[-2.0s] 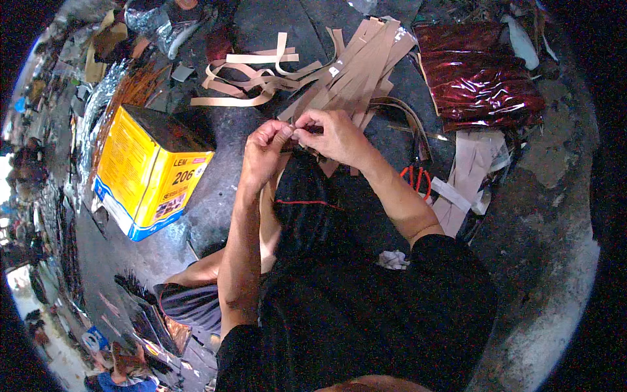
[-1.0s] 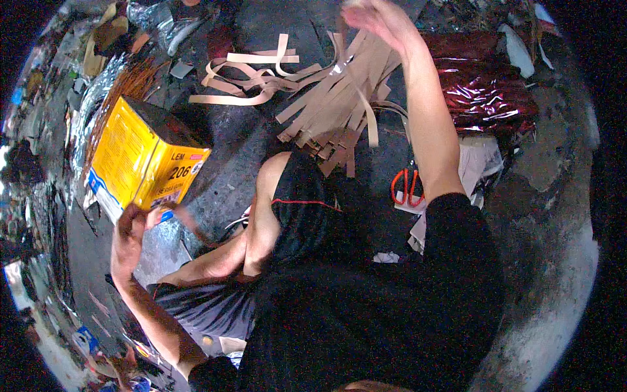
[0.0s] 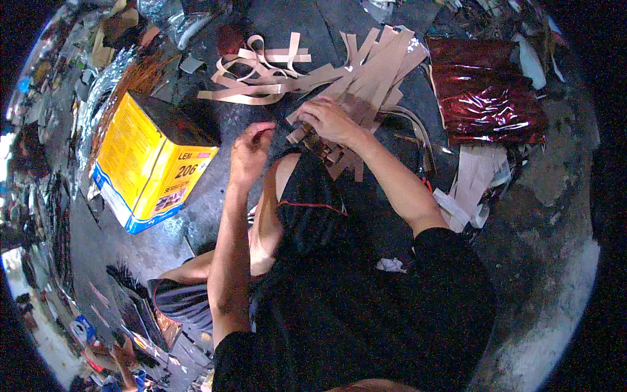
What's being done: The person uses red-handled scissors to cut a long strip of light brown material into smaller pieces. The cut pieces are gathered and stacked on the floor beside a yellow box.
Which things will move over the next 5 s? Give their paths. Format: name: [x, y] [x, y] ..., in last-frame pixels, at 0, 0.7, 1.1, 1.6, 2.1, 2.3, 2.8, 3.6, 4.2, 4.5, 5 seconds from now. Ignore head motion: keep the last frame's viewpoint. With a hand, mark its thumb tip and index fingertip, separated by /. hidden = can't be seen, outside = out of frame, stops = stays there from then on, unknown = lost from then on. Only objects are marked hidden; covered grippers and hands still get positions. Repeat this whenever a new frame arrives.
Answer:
light brown strip: [338, 93] [286, 167] [246, 152] [214, 229] [257, 16] [300, 59] stops
light brown strip: hidden [294, 150] [319, 104] [371, 103] [260, 21] hidden hidden hidden hidden hidden hidden
light brown strip: hidden hidden hidden hidden hidden hidden [333, 116] [299, 160] [272, 148] [220, 195] [105, 244]
light brown strip: hidden hidden hidden hidden hidden hidden hidden [311, 144] [310, 125] [350, 123] [438, 41]
left hand: [268, 132]/[271, 126] [295, 130]/[300, 132] [207, 182]/[202, 182] [147, 232]/[147, 234] [168, 79]/[169, 74] [214, 144]/[215, 129] [304, 133]/[306, 128] [304, 147]/[305, 143] [249, 169]/[247, 168] [153, 246]/[146, 254] [138, 260]/[134, 260]
right hand: [302, 120]/[300, 114] [304, 136]/[311, 128] [364, 85]/[356, 88] [394, 40]/[384, 41] [340, 0]/[333, 6] [374, 84]/[377, 86] [352, 96]/[351, 97] [316, 151]/[320, 145] [337, 116]/[335, 120] [433, 91]/[429, 94] [434, 25]/[423, 23]

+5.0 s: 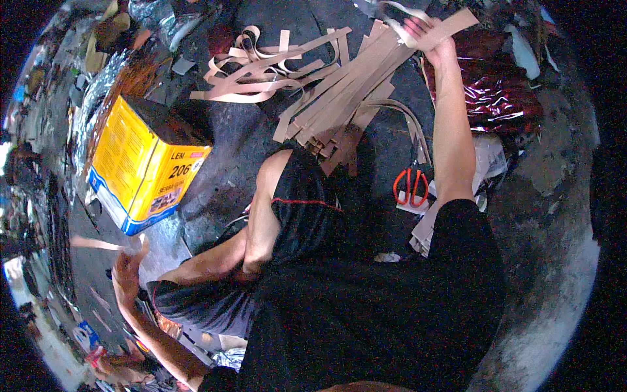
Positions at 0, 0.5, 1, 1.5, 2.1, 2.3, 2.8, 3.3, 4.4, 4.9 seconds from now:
light brown strip: [103, 244] [219, 38] hidden hidden hidden hidden hidden hidden hidden hidden
light brown strip: [431, 34] [273, 12] [247, 45] hidden hidden hidden hidden hidden hidden hidden
light brown strip: hidden hidden hidden [321, 89] [279, 167] [276, 167] [235, 155] [202, 211] hidden hidden
light brown strip: hidden hidden hidden hidden [284, 156] [283, 154] [318, 101] [376, 108] [310, 59] [310, 59]
light brown strip: hidden hidden hidden hidden hidden hidden hidden hidden [323, 102] [309, 115]
left hand: [135, 259]/[131, 260] [148, 47]/[157, 47] [250, 136]/[251, 129] [259, 144]/[260, 136] [270, 136]/[274, 135] [285, 139]/[287, 138] [187, 192]/[188, 194] [135, 217]/[140, 219] [285, 134]/[281, 123] [306, 110]/[305, 114]
right hand: [426, 19]/[415, 17] [278, 31]/[288, 25] [270, 50]/[279, 50] [291, 107]/[291, 104] [279, 131]/[286, 123] [289, 138]/[295, 134] [369, 78]/[361, 81] [391, 37]/[382, 35] [312, 112]/[312, 108] [319, 113]/[324, 103]

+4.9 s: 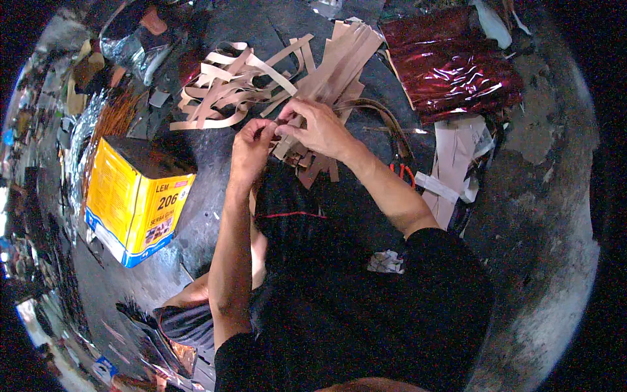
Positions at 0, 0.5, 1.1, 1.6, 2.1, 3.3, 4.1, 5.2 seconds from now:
light brown strip: [276, 130] [280, 136] [201, 225] [168, 228] [190, 51] hidden hidden hidden
light brown strip: hidden [289, 131] [339, 112] [335, 56] [263, 48] hidden hidden hidden
light brown strip: hidden hidden hidden hidden hidden [285, 146] [218, 210] [229, 93]
light brown strip: hidden hidden hidden hidden hidden [298, 133] [348, 109] hidden
left hand: [273, 125]/[274, 129] [271, 139]/[266, 138] [158, 268]/[150, 276] [114, 217]/[126, 218] [157, 115]/[163, 111] [296, 127]/[294, 125] [164, 261]/[160, 271] [218, 153]/[220, 139]
right hand: [285, 127]/[288, 116] [301, 120]/[301, 119] [412, 75]/[406, 74] outside [293, 56]/[301, 41] [302, 125]/[302, 124] [423, 72]/[419, 72] [311, 135]/[303, 127]

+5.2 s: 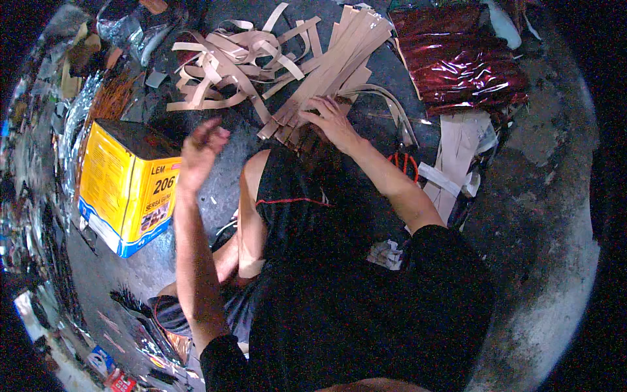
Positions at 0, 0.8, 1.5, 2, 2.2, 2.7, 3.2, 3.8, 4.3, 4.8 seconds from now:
light brown strip: hidden [287, 126] [291, 134] [243, 136] [197, 194] [141, 224] [164, 27] hidden hidden hidden
light brown strip: hidden hidden [299, 130] [332, 96] [353, 109] [371, 71] [242, 20] hidden hidden hidden
left hand: [219, 134]/[221, 120] [279, 119]/[281, 121] [296, 130]/[295, 128] [193, 166]/[189, 172] [128, 250]/[127, 253] [67, 220]/[74, 209] [155, 55]/[156, 43] [251, 135]/[251, 125] [277, 106]/[279, 106] [251, 127]/[248, 126]
right hand: [315, 119]/[308, 111] [294, 108]/[302, 103] [306, 129]/[306, 126] [376, 85]/[374, 87] [429, 85]/[429, 89] [377, 9]/[368, 9] outside [286, 105]/[284, 100] [291, 95]/[295, 88] [288, 126]/[285, 118]

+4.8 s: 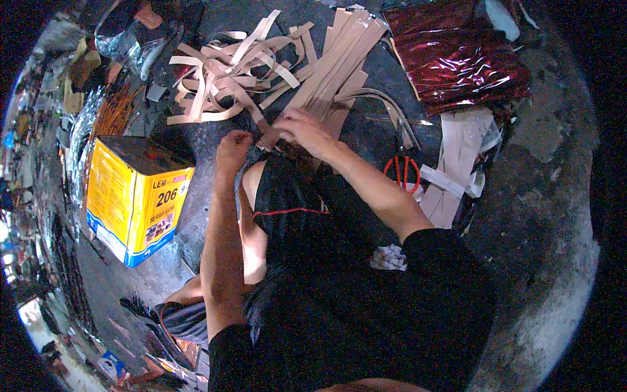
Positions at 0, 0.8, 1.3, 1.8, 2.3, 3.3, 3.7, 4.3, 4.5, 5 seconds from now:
light brown strip: [279, 127] [285, 120] [307, 113] [244, 166] [212, 217] [190, 70] stops
light brown strip: hidden hidden [298, 117] [306, 92] [357, 90] hidden hidden hidden hidden hidden
light brown strip: hidden hidden hidden hidden hidden hidden [287, 113] [293, 122] [297, 126] [307, 130]
left hand: [250, 138]/[247, 136] [272, 124]/[276, 125] [291, 128]/[288, 122] [210, 201]/[203, 211] [162, 271]/[156, 282] [228, 155]/[228, 145] [269, 128]/[267, 125] [289, 121]/[293, 123] [295, 123]/[298, 123] [304, 131]/[303, 127]
right hand: [286, 135]/[283, 127] [281, 127]/[285, 117] [300, 121]/[301, 117] [362, 53]/[357, 57] [419, 35]/[413, 35] [291, 122]/[285, 115] [286, 105]/[285, 102] [300, 125]/[306, 116] [308, 128]/[312, 117] [319, 130]/[319, 123]

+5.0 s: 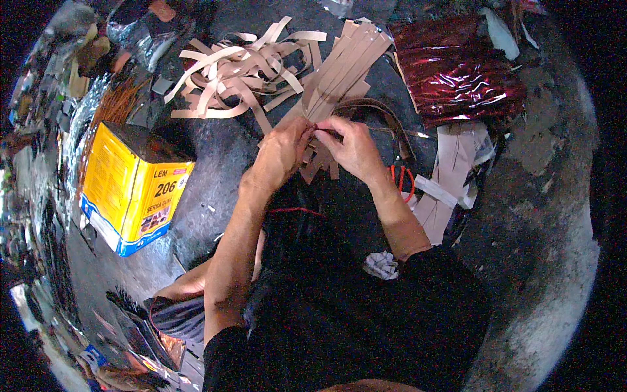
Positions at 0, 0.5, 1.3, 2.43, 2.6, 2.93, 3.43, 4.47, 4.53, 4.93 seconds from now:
light brown strip: [311, 132] [218, 186] [217, 98] hidden hidden hidden hidden hidden hidden hidden
light brown strip: [315, 129] [334, 106] [295, 69] hidden hidden hidden hidden hidden hidden hidden
light brown strip: hidden hidden hidden hidden [291, 129] [307, 135] [299, 128] [183, 240] [183, 236] [228, 46]
light brown strip: hidden hidden hidden hidden hidden hidden [303, 125] [360, 92] [361, 88] [325, 68]
left hand: [309, 133]/[307, 129] [154, 239]/[147, 246] [126, 61]/[141, 55] [288, 119]/[288, 120] [294, 125]/[294, 124] [308, 137]/[310, 135] [300, 127]/[295, 122] [144, 280]/[141, 285] [148, 271]/[147, 274] [130, 30]/[139, 27]
right hand: [323, 133]/[323, 127] [407, 75]/[403, 75] outside [301, 100]/[304, 95] [301, 117]/[308, 114] [316, 134]/[317, 129] [311, 131]/[306, 122] [388, 49]/[380, 48] [371, 41]/[365, 39] outside

